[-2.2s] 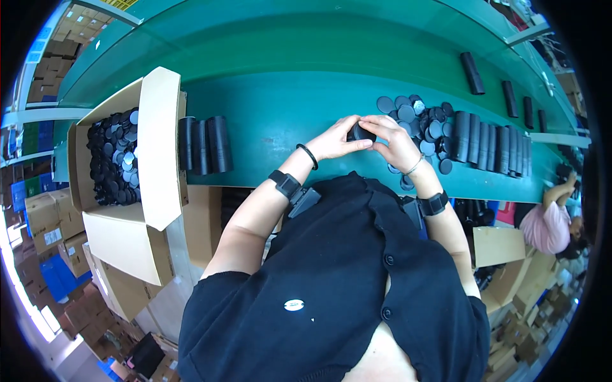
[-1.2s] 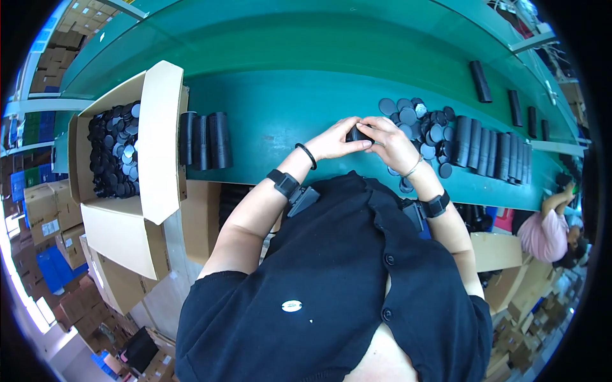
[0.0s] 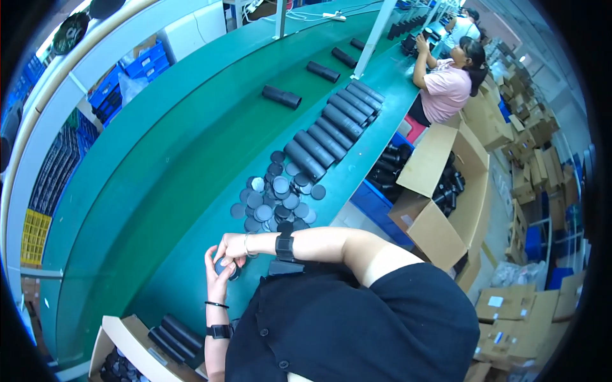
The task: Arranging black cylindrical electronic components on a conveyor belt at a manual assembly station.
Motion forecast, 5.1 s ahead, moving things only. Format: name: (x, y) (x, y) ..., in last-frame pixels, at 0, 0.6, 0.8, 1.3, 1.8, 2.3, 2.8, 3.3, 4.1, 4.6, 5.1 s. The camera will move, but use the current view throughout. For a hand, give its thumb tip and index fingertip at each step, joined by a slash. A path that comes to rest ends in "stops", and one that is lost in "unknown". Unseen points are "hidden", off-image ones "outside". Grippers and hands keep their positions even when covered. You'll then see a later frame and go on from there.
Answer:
black cylindrical tube: (228, 268) (184, 222) (227, 133) (240, 123) (239, 137) stops
black cylindrical tube: (184, 331) (184, 331) (184, 331) (175, 329) (193, 287) (213, 281) (219, 271) (223, 271) (224, 267) (224, 267) (219, 271)
round black end cap: hidden hidden hidden hidden (240, 208) (235, 218) (230, 240) (224, 262) (249, 263) (248, 255) (220, 261)
left hand: (233, 266)/(215, 247) (185, 271)/(191, 265) (191, 305)/(193, 302) (179, 320)/(162, 325) (203, 282)/(183, 271) (226, 274)/(204, 262) (235, 267)/(214, 254) (242, 266)/(221, 248) (242, 269)/(223, 252) (241, 268)/(222, 252) (238, 265)/(218, 249)
right hand: (224, 264)/(214, 263) (242, 224)/(232, 199) (257, 136)/(251, 119) (261, 128)/(256, 113) (247, 210)/(236, 200) (238, 208)/(225, 220) (234, 234)/(217, 231) (237, 264)/(214, 256) (259, 267)/(231, 264) (261, 255)/(234, 261) (233, 261)/(209, 253)

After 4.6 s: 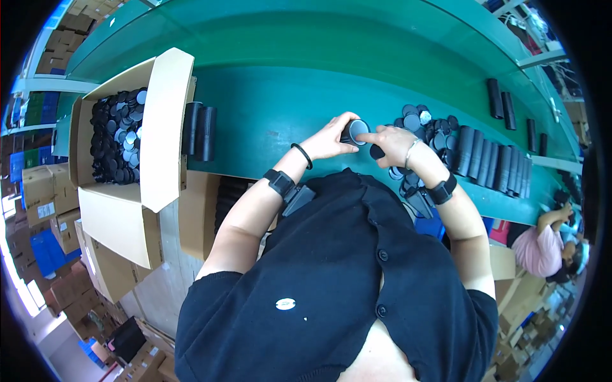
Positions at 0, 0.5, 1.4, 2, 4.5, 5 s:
black cylindrical tube: (354, 134) (349, 129) (347, 122) (347, 119) (417, 122) (469, 66)
round black end cap: (377, 151) (361, 126) (356, 124) (357, 123) hidden hidden
left hand: (357, 151)/(360, 122) (360, 146)/(358, 116) (365, 134)/(359, 115) (365, 134)/(359, 115) (322, 79)/(341, 84) (255, 114)/(254, 112)
right hand: (385, 163)/(360, 140) (369, 140)/(363, 110) (363, 138)/(355, 117) (363, 138)/(358, 115) (346, 143)/(345, 105) (453, 83)/(455, 75)

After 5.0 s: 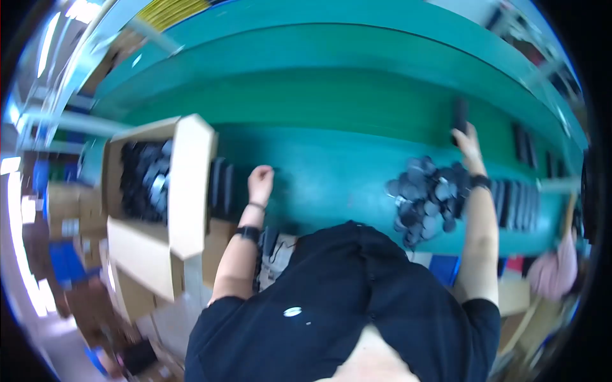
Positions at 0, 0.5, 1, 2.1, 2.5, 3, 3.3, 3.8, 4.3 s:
black cylindrical tube: (460, 120) (458, 110) (458, 153) stops
black cylindrical tube: (227, 188) (230, 181) (330, 176) (342, 205) (346, 203) (343, 189) (356, 192) (352, 188) (349, 187)
round black end cap: hidden hidden (415, 176) (369, 175) (377, 186) (377, 183) (372, 209) (375, 207) (375, 204)
left hand: (270, 170)/(269, 168) (239, 175)/(221, 168) (333, 178)/(328, 152) (356, 211)/(364, 181) (361, 212)/(367, 182) (360, 196)/(351, 169) (365, 199)/(364, 173) (366, 201)/(360, 169) (362, 194)/(355, 168)
right hand: (454, 131)/(458, 121) (447, 134)/(450, 121) (416, 181)/(421, 168) (394, 176)/(394, 158) (390, 175)/(371, 175) (382, 184)/(373, 168) (370, 218)/(360, 188) (373, 217)/(362, 186) (377, 214)/(366, 183)

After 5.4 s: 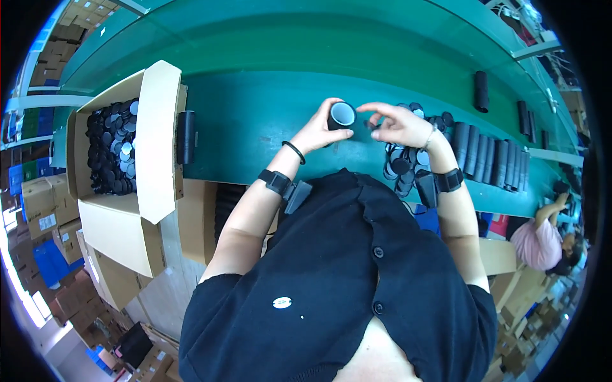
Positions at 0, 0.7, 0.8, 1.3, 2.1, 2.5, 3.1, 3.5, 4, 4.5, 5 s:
black cylindrical tube: (340, 118) (353, 128) (353, 130) (351, 131) (350, 131) (348, 132) (347, 132) (346, 131) (344, 128) (333, 129) (373, 99)
round black end cap: (372, 125) (360, 123) (361, 126) (361, 126) (358, 127) (358, 128) (358, 128) (357, 126) (347, 126) (330, 118) hidden
left hand: (352, 132)/(344, 104) (365, 143)/(357, 110) (364, 144)/(358, 112) (369, 143)/(360, 118) (366, 140)/(359, 117) (365, 141)/(359, 118) (366, 143)/(358, 118) (366, 142)/(359, 118) (359, 139)/(351, 110) (340, 124)/(335, 104) (289, 85)/(293, 86)
right hand: (375, 136)/(360, 115) (364, 137)/(359, 109) (365, 139)/(360, 113) (372, 137)/(359, 117) (368, 138)/(355, 120) (368, 139)/(354, 121) (370, 139)/(355, 122) (367, 138)/(353, 122) (354, 124)/(346, 117) (350, 114)/(339, 109) (381, 131)/(384, 104)

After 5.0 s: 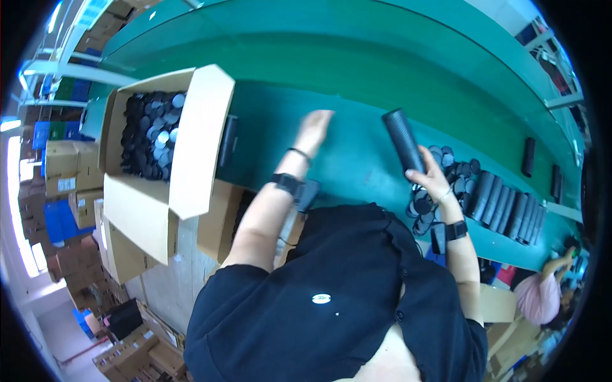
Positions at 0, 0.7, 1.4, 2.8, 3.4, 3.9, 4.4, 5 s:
black cylindrical tube: (405, 145) (496, 104) (516, 146) stops
black cylindrical tube: (229, 141) (261, 117) (396, 154) (372, 171) (375, 169) (378, 167) stops
round black end cap: hidden hidden (449, 156) (389, 187) (395, 170) (393, 187) (401, 189) (409, 183)
left hand: (328, 113)/(331, 113) (263, 125)/(251, 109) (381, 163)/(382, 135) (372, 167)/(369, 154) (373, 168)/(376, 141) (376, 171)/(380, 141) (382, 173)/(383, 143) (380, 173)/(386, 145)
right hand: (408, 172)/(415, 145) (481, 132)/(489, 123) (449, 156)/(451, 154) (387, 179)/(379, 159) (396, 163)/(387, 149) (385, 175)/(377, 161) (393, 180)/(379, 164) (402, 174)/(383, 156)

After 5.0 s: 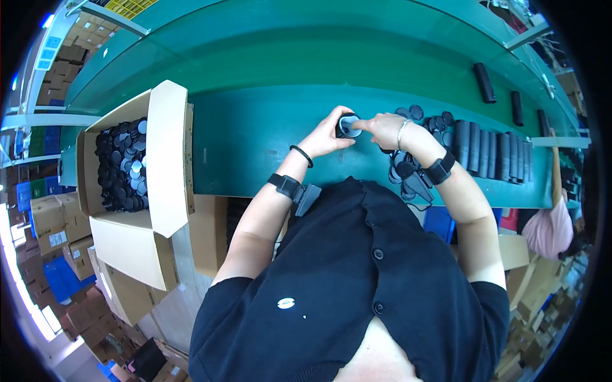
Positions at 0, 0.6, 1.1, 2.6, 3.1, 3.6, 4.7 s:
black cylindrical tube: (347, 127) (347, 126) (354, 141) (357, 137) (356, 135) (343, 140) (338, 133)
round black end cap: (386, 147) (384, 143) (377, 121) (361, 131) (360, 130) hidden hidden
left hand: (355, 143)/(354, 115) (354, 142)/(353, 115) (363, 155)/(371, 126) (368, 147)/(361, 120) (367, 144)/(361, 124) (349, 146)/(342, 113) (324, 109)/(333, 106)
right hand: (378, 140)/(354, 127) (377, 134)/(351, 121) (384, 110)/(379, 101) (371, 145)/(358, 125) (366, 145)/(354, 125) (347, 136)/(337, 126) (350, 162)/(345, 124)

